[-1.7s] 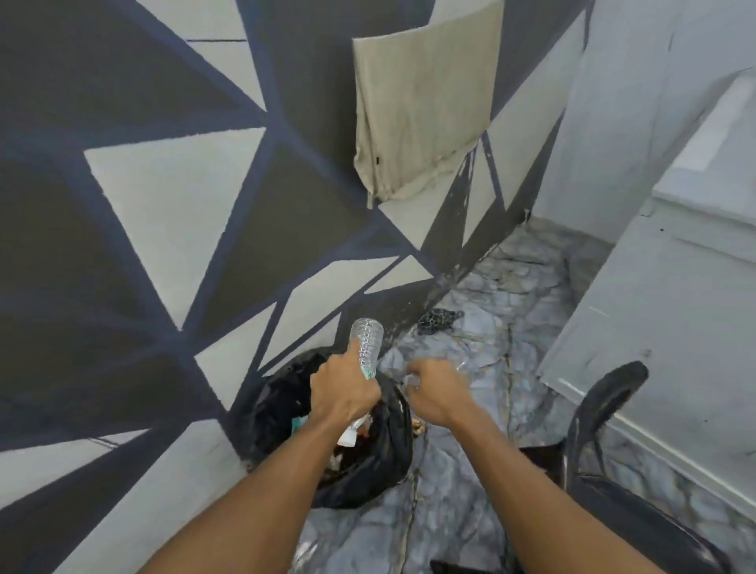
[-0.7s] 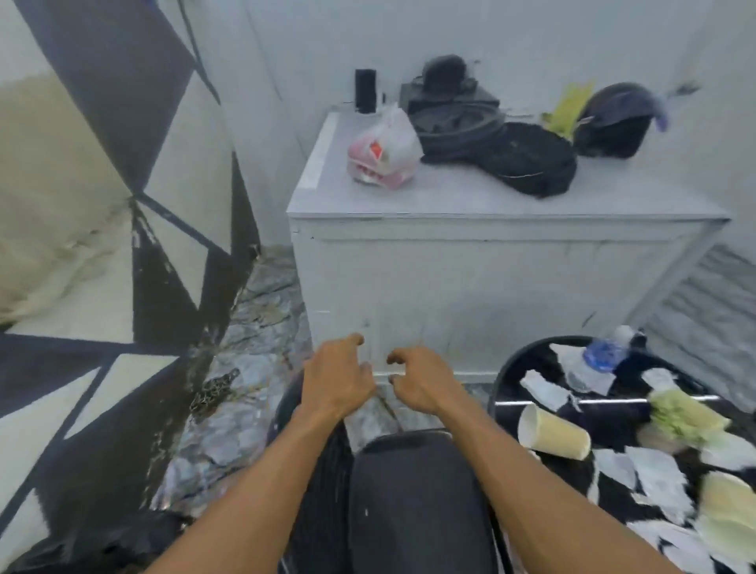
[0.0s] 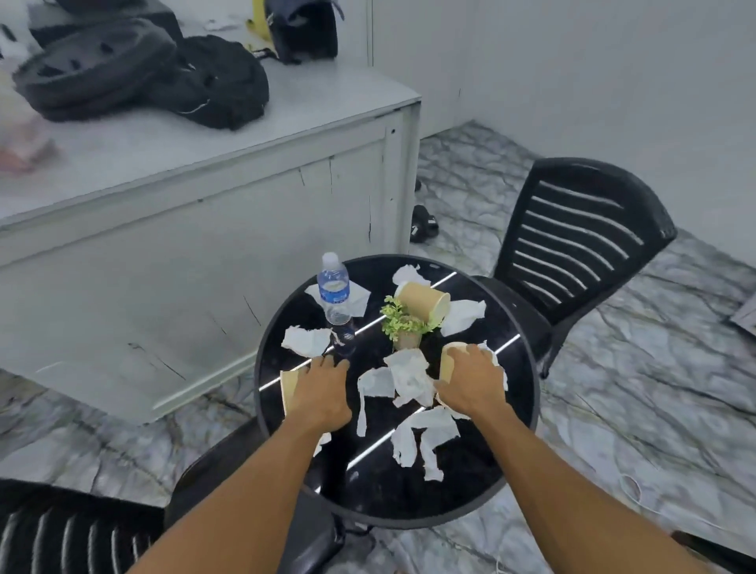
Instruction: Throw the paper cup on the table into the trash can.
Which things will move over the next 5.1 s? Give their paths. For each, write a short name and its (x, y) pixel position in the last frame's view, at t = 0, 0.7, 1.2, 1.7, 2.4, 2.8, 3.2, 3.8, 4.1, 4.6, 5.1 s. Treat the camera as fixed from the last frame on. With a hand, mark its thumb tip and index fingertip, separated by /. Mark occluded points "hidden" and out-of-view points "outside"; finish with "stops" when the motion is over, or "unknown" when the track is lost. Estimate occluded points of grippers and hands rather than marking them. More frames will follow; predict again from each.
brown paper cup: (295, 389) (201, 388) outside outside hidden hidden hidden hidden hidden hidden hidden
brown paper cup: (452, 372) (313, 366) outside outside hidden hidden hidden hidden hidden hidden hidden
brown paper cup: (424, 303) (424, 303) (424, 303) (424, 303) (424, 303) (424, 303) (405, 299) (416, 308) (406, 289) (136, 338) outside
water bottle with blue label: (334, 289) (334, 289) (334, 289) (334, 289) (334, 289) (334, 289) (335, 283) (335, 290) (326, 280) (24, 382) hidden
left hand: (336, 407)/(344, 366) (248, 399)/(251, 352) outside unknown
right hand: (435, 380)/(449, 359) (296, 405)/(311, 355) outside outside outside (329, 363)/(333, 324) (402, 313)/(400, 282) (420, 300)/(423, 276) (414, 293)/(413, 274) (126, 376)/(139, 334) outside

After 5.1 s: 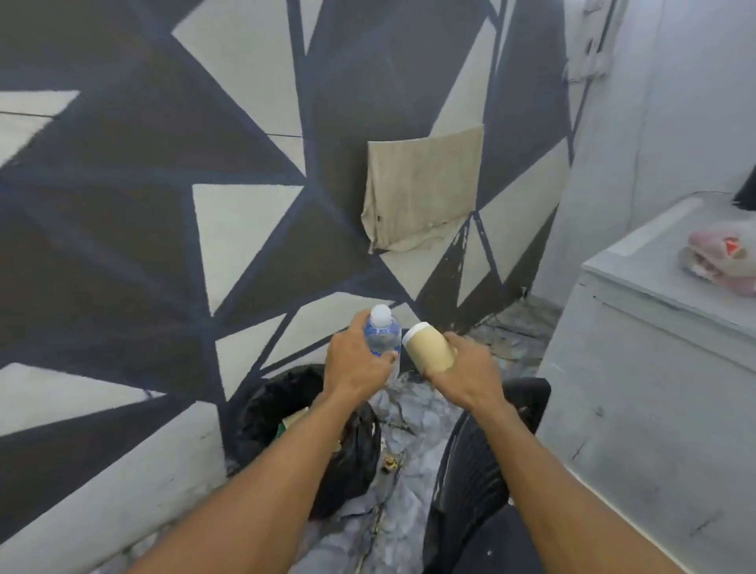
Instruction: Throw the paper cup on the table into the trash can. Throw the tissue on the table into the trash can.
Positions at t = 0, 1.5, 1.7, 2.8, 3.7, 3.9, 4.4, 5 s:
brown paper cup: (429, 350) (303, 421) stops
water bottle with blue label: (382, 336) (279, 432) stops
bunch of white tissues: outside outside outside outside outside outside outside (548, 463)
bunch of torn white tissues: outside outside outside outside outside outside outside (588, 505)
left hand: (399, 353)/(381, 319) (451, 356)/(462, 329) (550, 444)/(574, 417) outside outside outside outside (541, 479)/(544, 475)
right hand: (421, 371)/(438, 346) (459, 358)/(468, 340) (578, 469)/(600, 446) outside outside outside outside (594, 504)/(588, 491)

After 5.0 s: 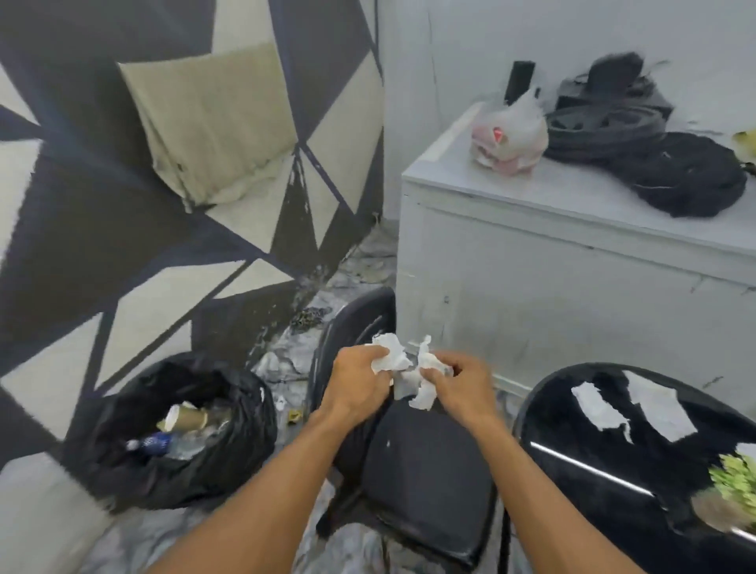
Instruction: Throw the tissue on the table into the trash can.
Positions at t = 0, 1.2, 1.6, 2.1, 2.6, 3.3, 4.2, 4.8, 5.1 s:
bunch of white tissues: (391, 355) (129, 357) (135, 362) hidden hidden hidden hidden hidden hidden
bunch of torn white tissues: (426, 374) (142, 343) (137, 346) hidden hidden hidden hidden hidden hidden
white tissue pieces: (660, 406) (660, 406) (660, 406) (660, 406) (660, 406) (660, 406) (660, 406) (661, 419) (663, 424)
crumpled white tissue pieces: outside outside outside outside outside outside outside (752, 482) outside
left hand: (385, 370)/(388, 366) (120, 358)/(115, 348) (123, 357)/(119, 346) (205, 312)/(210, 294) (429, 398)/(446, 389) (650, 472)/(662, 448) (623, 423)/(640, 430) (666, 431)/(661, 421) (651, 421)/(651, 427)
right hand: (424, 372)/(417, 363) (141, 358)/(158, 350) (147, 357)/(158, 352) (204, 310)/(213, 298) (442, 425)/(448, 404) (740, 548)/outside outside outside outside

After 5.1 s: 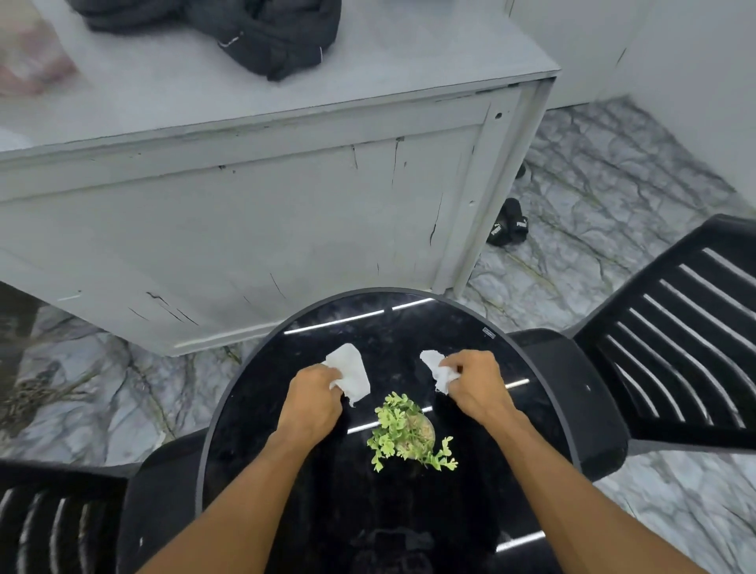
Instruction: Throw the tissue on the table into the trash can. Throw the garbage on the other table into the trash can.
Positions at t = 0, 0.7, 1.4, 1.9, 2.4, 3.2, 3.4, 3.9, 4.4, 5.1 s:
white tissue pieces: (348, 372) outside outside outside outside hidden hidden hidden hidden hidden
crumpled white tissue pieces: (441, 370) outside outside outside outside hidden hidden hidden hidden hidden
left hand: (328, 386)/(335, 388) outside unknown
right hand: (457, 386)/(440, 380) outside outside outside outside unknown

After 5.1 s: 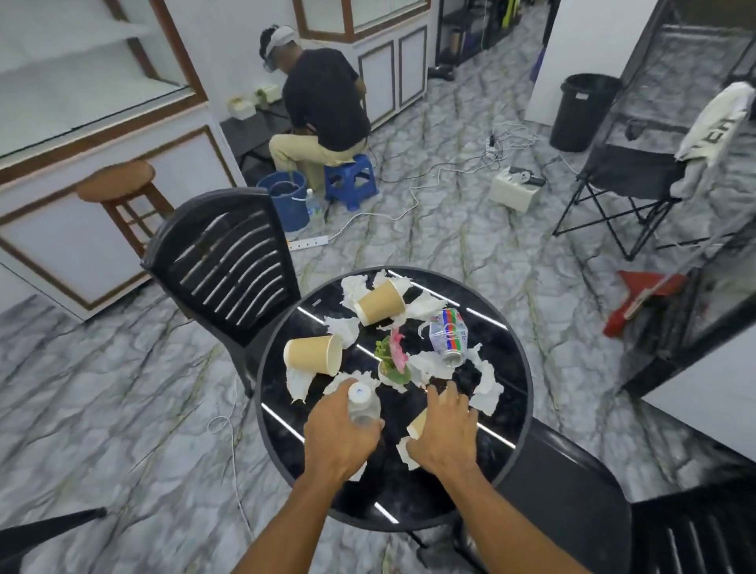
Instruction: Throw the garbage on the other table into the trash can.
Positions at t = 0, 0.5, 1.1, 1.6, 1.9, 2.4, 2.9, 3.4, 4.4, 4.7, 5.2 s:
clear bottle with white cap: (363, 405) (564, 380) hidden hidden hidden hidden outside stops
brown paper cup: (422, 425) (655, 412) hidden hidden hidden hidden hidden hidden hidden hidden hidden
left hand: (378, 422)/(367, 393) (630, 434)/(612, 364) unknown
right hand: (403, 437)/(433, 384) (639, 449)/(727, 399) unknown

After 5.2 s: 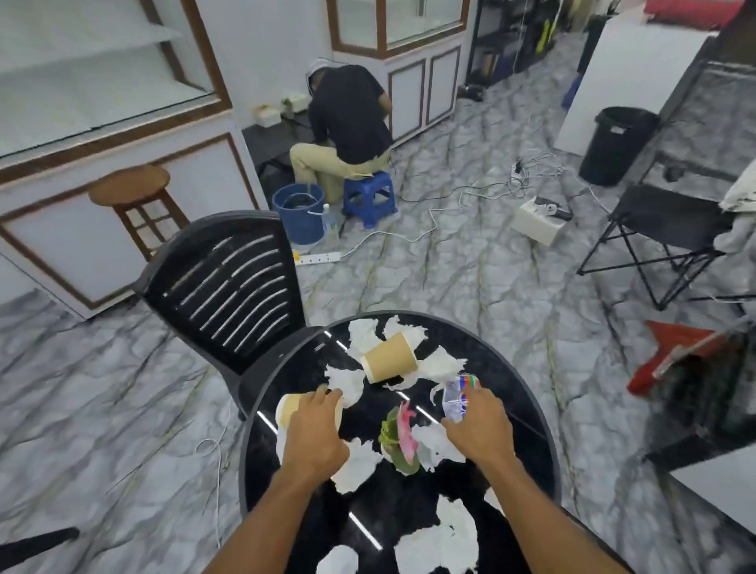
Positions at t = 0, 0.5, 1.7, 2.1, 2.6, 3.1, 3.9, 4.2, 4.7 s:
brown paper cup: (301, 411) (296, 407) outside hidden hidden hidden hidden hidden hidden
crushed colorful can: (458, 398) (458, 391) outside hidden hidden hidden hidden hidden hidden
left hand: (339, 442)/(342, 391) (320, 425)/(333, 377) outside unknown
right hand: (444, 422)/(460, 401) (450, 421)/(452, 409) outside unknown

